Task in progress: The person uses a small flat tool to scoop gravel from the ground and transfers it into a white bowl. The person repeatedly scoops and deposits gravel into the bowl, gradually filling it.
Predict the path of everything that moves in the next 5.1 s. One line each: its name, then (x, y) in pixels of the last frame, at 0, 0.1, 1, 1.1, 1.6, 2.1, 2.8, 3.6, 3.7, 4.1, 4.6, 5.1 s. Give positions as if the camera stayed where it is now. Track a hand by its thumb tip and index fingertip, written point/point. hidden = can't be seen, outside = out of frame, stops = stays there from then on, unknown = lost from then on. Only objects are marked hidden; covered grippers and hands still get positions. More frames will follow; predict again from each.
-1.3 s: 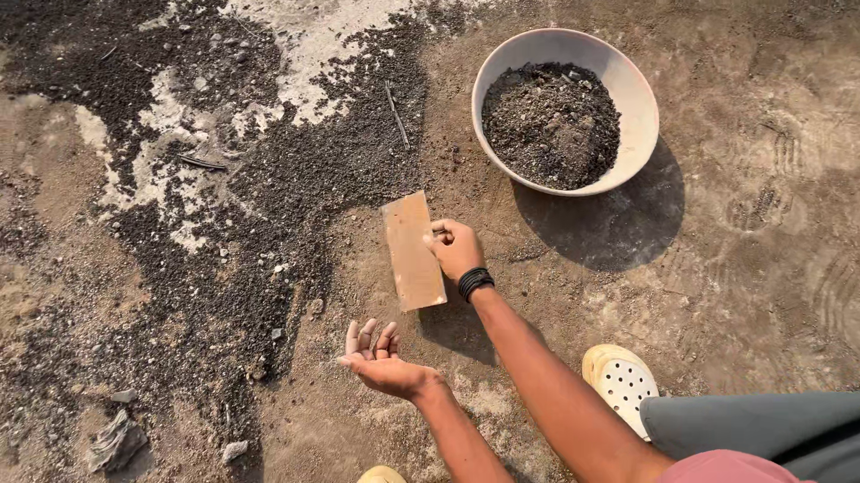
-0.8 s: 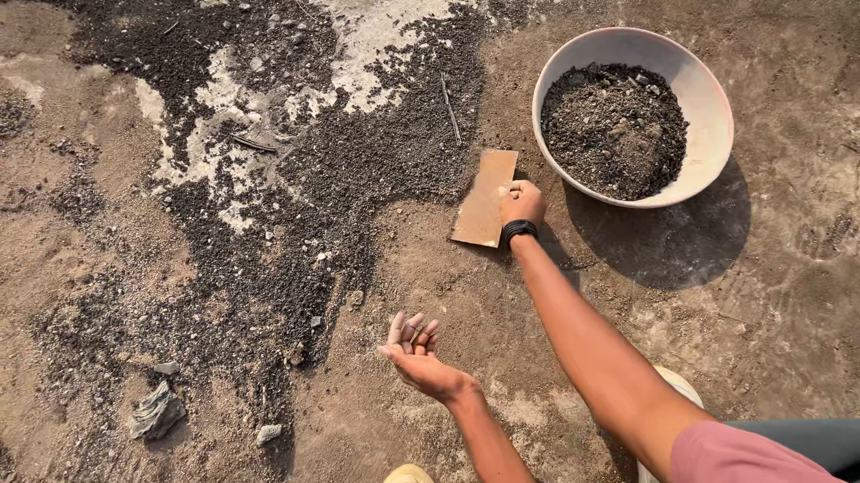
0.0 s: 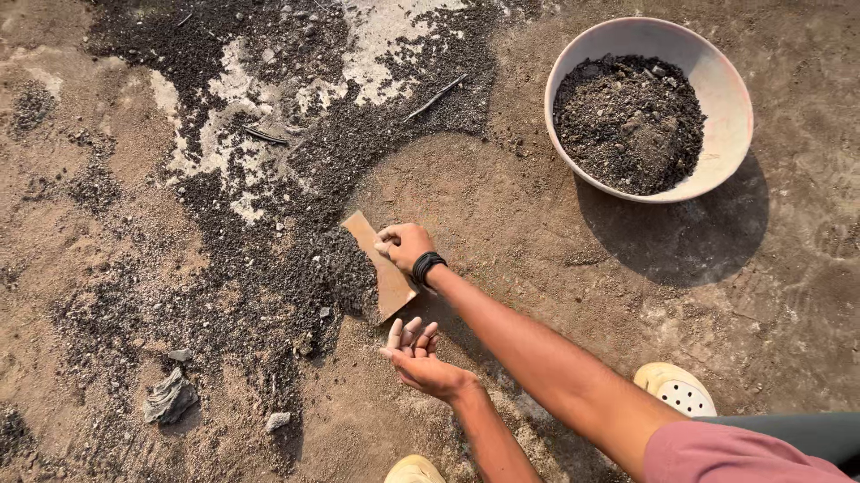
flat rectangular metal scraper: (380, 268) (381, 272) (449, 238) (438, 266) (387, 303) (340, 275) (515, 141) (508, 240) (510, 240) (519, 237) (497, 169) (526, 69)
left hand: (381, 352)/(398, 321) (378, 358)/(389, 324) (358, 385)/(371, 340) (353, 409)/(360, 363) (360, 433)/(359, 400) (346, 447)/(349, 405) (401, 343)/(402, 328) (579, 85)/(588, 84) outside (432, 19)/(441, 27) (396, 97)/(385, 96) (403, 97)/(392, 90)
right hand: (373, 243)/(375, 233) (374, 246)/(376, 239) (471, 226)/(476, 219) (460, 254)/(459, 244) (397, 295)/(408, 293) (345, 259)/(347, 255) (544, 149)/(545, 156) (526, 202)/(530, 208) (525, 207)/(530, 213) (536, 219)/(536, 227) (511, 158)/(512, 178) (530, 88)/(531, 90)

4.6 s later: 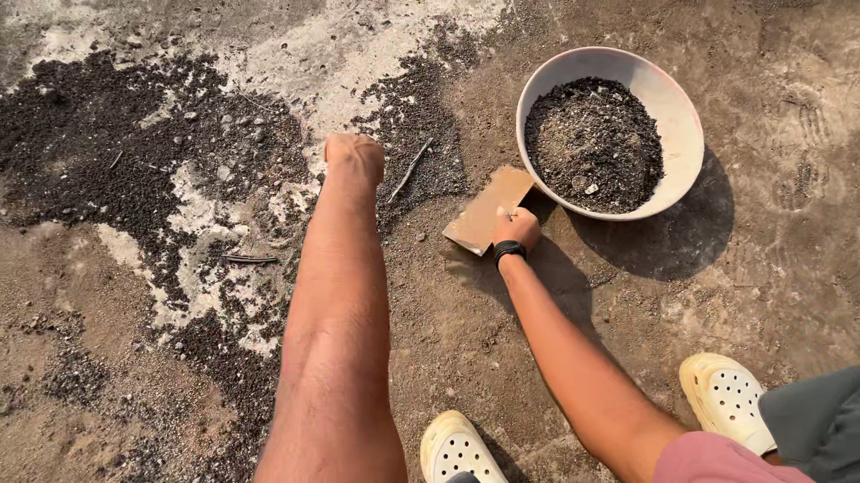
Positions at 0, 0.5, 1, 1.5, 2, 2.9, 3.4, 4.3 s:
flat rectangular metal scraper: (486, 211) (486, 113) (439, 135) (394, 103) (460, 157) (377, 238) (518, 152) (594, 185)
left hand: (367, 169)/(354, 170) (373, 167)/(360, 162) (331, 150)/(328, 156) (281, 178)/(284, 177) (225, 136)/(230, 128) (273, 257)/(281, 249) (318, 210)/(325, 204) (506, 157)/(495, 160)
right hand: (497, 197)/(504, 215) (495, 130)/(496, 131) (456, 144)/(455, 140) (407, 96)/(406, 100) (462, 152)/(467, 142) (364, 221)/(360, 207) (530, 152)/(526, 147) (625, 186)/(624, 178)

